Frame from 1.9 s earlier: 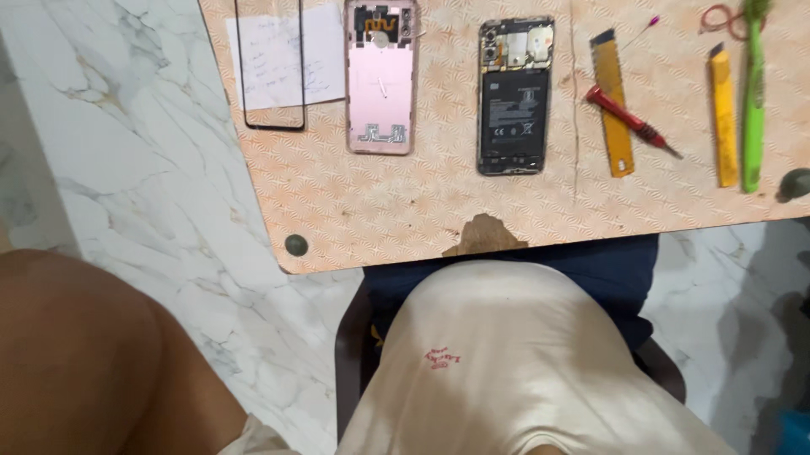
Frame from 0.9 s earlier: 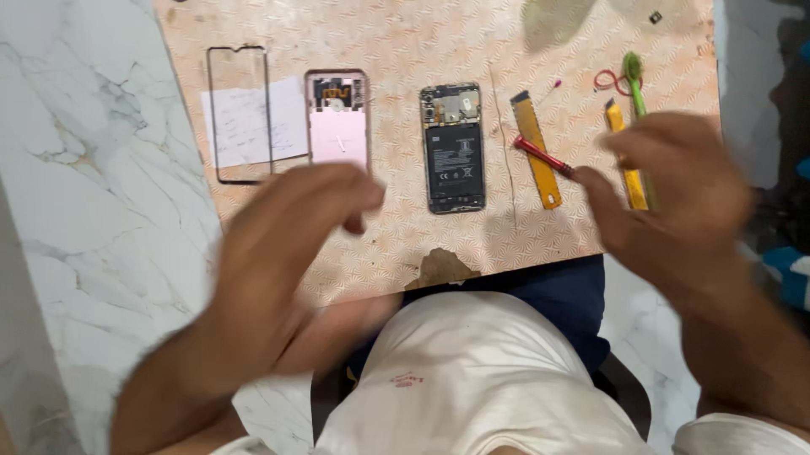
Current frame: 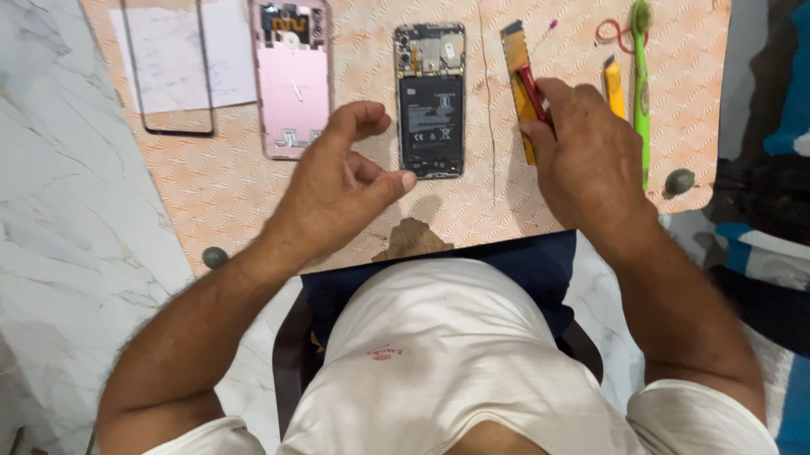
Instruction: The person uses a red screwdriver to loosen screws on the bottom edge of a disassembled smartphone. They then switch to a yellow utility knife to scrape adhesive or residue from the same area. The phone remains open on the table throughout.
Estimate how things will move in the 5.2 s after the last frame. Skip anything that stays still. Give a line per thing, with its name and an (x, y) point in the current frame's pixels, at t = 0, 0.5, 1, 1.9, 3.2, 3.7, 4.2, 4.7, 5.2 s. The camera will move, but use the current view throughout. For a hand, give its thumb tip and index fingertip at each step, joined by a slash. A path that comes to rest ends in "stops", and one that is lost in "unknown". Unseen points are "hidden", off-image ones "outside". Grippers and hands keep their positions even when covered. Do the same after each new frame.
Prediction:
red screwdriver: (537, 104) (556, 116) (467, 134) (441, 138) (464, 170) (461, 153) (435, 153) (414, 158) (400, 161)
opened smartphone with exposed black battery: (430, 101) (430, 101) (430, 101) (418, 125) (420, 107) (420, 107) (420, 108) (425, 108) (406, 118)
left hand: (408, 177)/(376, 109) (400, 171)/(372, 107) (383, 144)/(389, 112) (410, 128)/(395, 132) (405, 114)/(417, 102) (402, 118)/(409, 85) (409, 117)/(422, 101) (411, 110)/(407, 113) (404, 148)/(383, 117)
right hand: (525, 126)/(542, 84) (544, 133)/(534, 129) (462, 133)/(459, 109) (448, 142)/(451, 132) (505, 173)/(558, 154) (495, 156)/(551, 143) (475, 156)/(507, 142) (457, 178)/(473, 152) (441, 163)/(455, 152)

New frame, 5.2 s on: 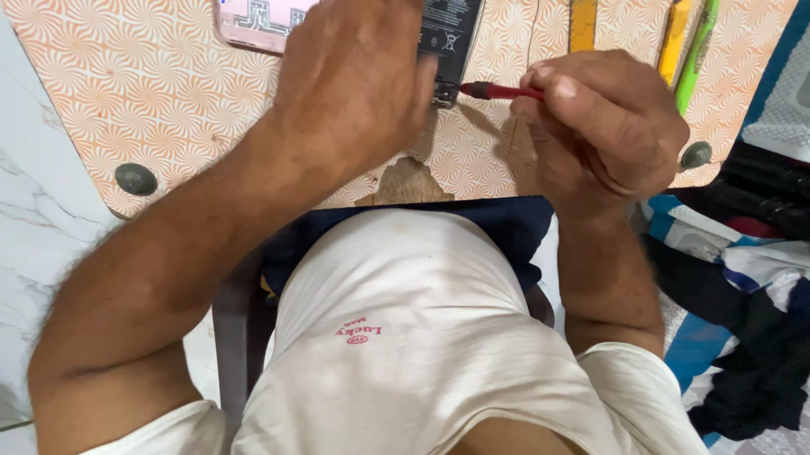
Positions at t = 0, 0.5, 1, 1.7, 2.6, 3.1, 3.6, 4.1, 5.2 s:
red screwdriver: (521, 92) (536, 83) (522, 98) (520, 93) (583, 78) (582, 81) (581, 85) (582, 85) (615, 80)
opened smartphone with exposed black battery: (449, 18) (471, 18) (481, 6) stops
left hand: (435, 63)/(415, 8) (437, 100)/outside (441, 99)/outside (453, 102)/outside (451, 93)/(456, 52) (446, 95)/(450, 49) (446, 96)/(448, 49) (446, 97)/(447, 48) outside
right hand: (507, 98)/(556, 90) (511, 102)/(569, 80) (516, 99)/(543, 100) (513, 100)/(544, 93) (575, 84)/(640, 53) (569, 91)/(636, 59) (574, 90)/(638, 64) (579, 93)/(645, 68) (636, 87)/(727, 48)

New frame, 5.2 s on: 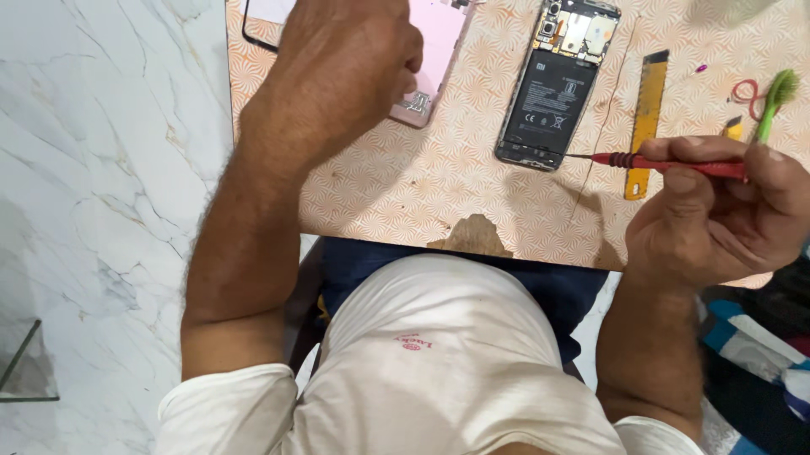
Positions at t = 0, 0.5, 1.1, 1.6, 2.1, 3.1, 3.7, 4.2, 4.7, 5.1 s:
red screwdriver: (662, 164) (609, 168) (602, 159) (592, 161) (579, 158) (535, 162) (513, 164) (510, 156) (523, 158) (533, 163)
left hand: (418, 79)/(409, 59) (489, 146)/(509, 103) (496, 158)/(506, 115) (490, 155)/(517, 110) (489, 136)/(506, 115) (489, 129)/(510, 111) (489, 134)/(513, 115) (490, 136)/(513, 114) (485, 134)/(502, 118) (481, 145)/(503, 120)
right hand: (680, 172)/(756, 150) (615, 176)/(691, 158) (613, 165)/(684, 151) (599, 166)/(670, 154) (587, 164)/(652, 148) (533, 166)/(556, 165) (507, 182)/(520, 173) (524, 186)/(540, 169) (555, 170)/(559, 169) (539, 179)/(552, 171)

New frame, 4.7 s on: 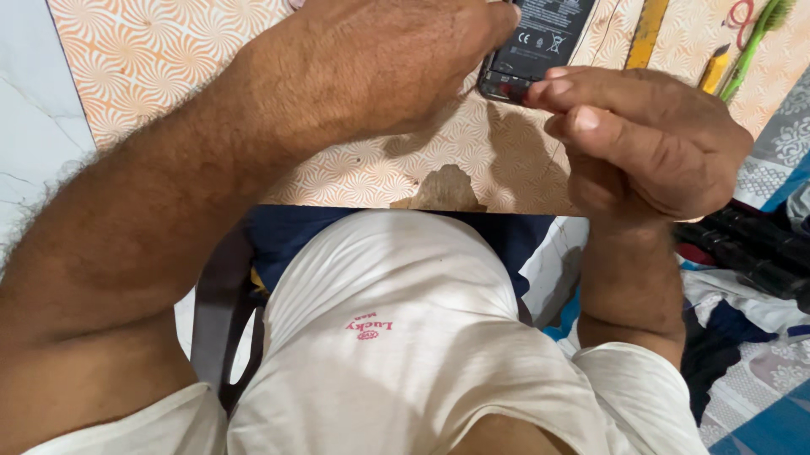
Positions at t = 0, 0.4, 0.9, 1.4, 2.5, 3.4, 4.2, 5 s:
red screwdriver: (524, 95) (541, 104) (550, 110) (538, 103) (551, 105) (550, 100) (553, 105) (585, 95)
left hand: (460, 59)/(482, 38) (455, 74)/(485, 41) (461, 91)/(499, 30) (459, 94)/(501, 31) (462, 95)/(504, 28) (456, 97)/(513, 19) (457, 87)/(512, 21) (454, 95)/(508, 31)
right hand: (565, 113)/(571, 113) (545, 125)/(566, 116) (554, 123)/(570, 115) (546, 127)/(571, 114) (545, 106)/(581, 104) (540, 109)/(574, 107) (539, 106)/(580, 98) (577, 97)/(642, 77)

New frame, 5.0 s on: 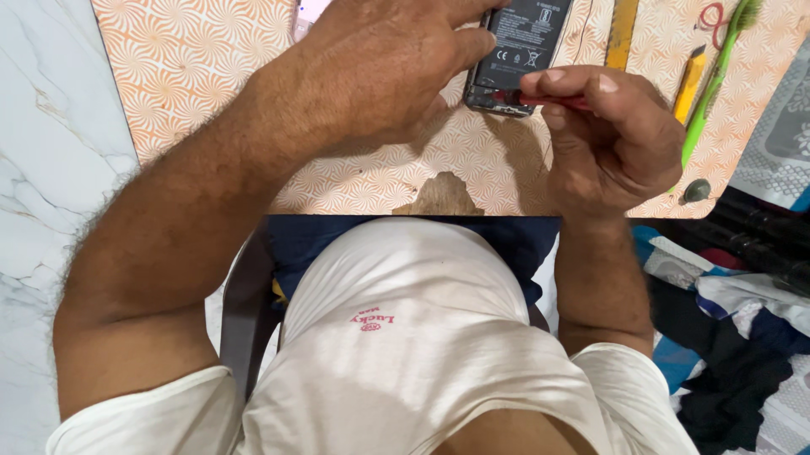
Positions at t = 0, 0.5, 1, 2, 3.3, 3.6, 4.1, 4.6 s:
red screwdriver: (554, 100) (556, 99) (551, 94) (525, 108) (514, 106) (550, 102) stops
right hand: (550, 102)/(600, 80) (555, 101)/(604, 81) (548, 93)/(597, 74) (509, 125)/(546, 105) (521, 101)/(547, 98) (550, 97)/(584, 86) stops

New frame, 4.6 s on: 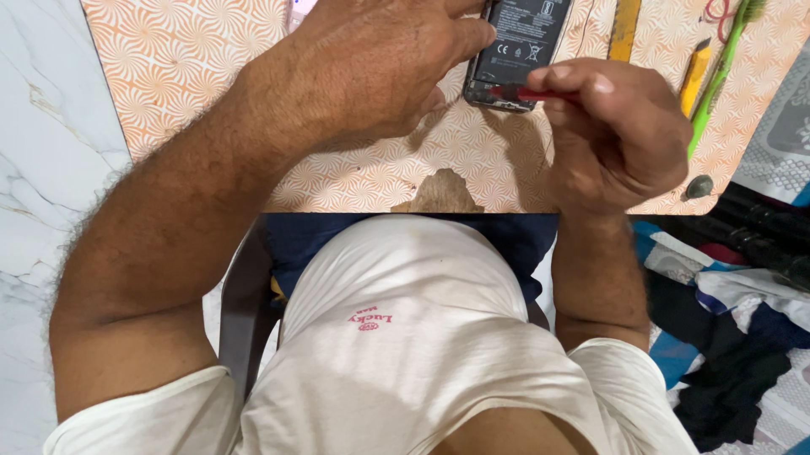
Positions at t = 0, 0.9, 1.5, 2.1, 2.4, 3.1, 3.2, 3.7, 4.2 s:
red screwdriver: (549, 95) (551, 98) (568, 112) (567, 108) (543, 128) (547, 120) (544, 116) (550, 118) (552, 120)
right hand: (550, 89)/(588, 81) (555, 92)/(595, 84) (586, 119)/(650, 104) (582, 118)/(645, 97) (549, 139)/(576, 129) (546, 126)/(571, 118) (538, 137)/(569, 120) (550, 127)/(571, 118) (537, 130)/(578, 113)

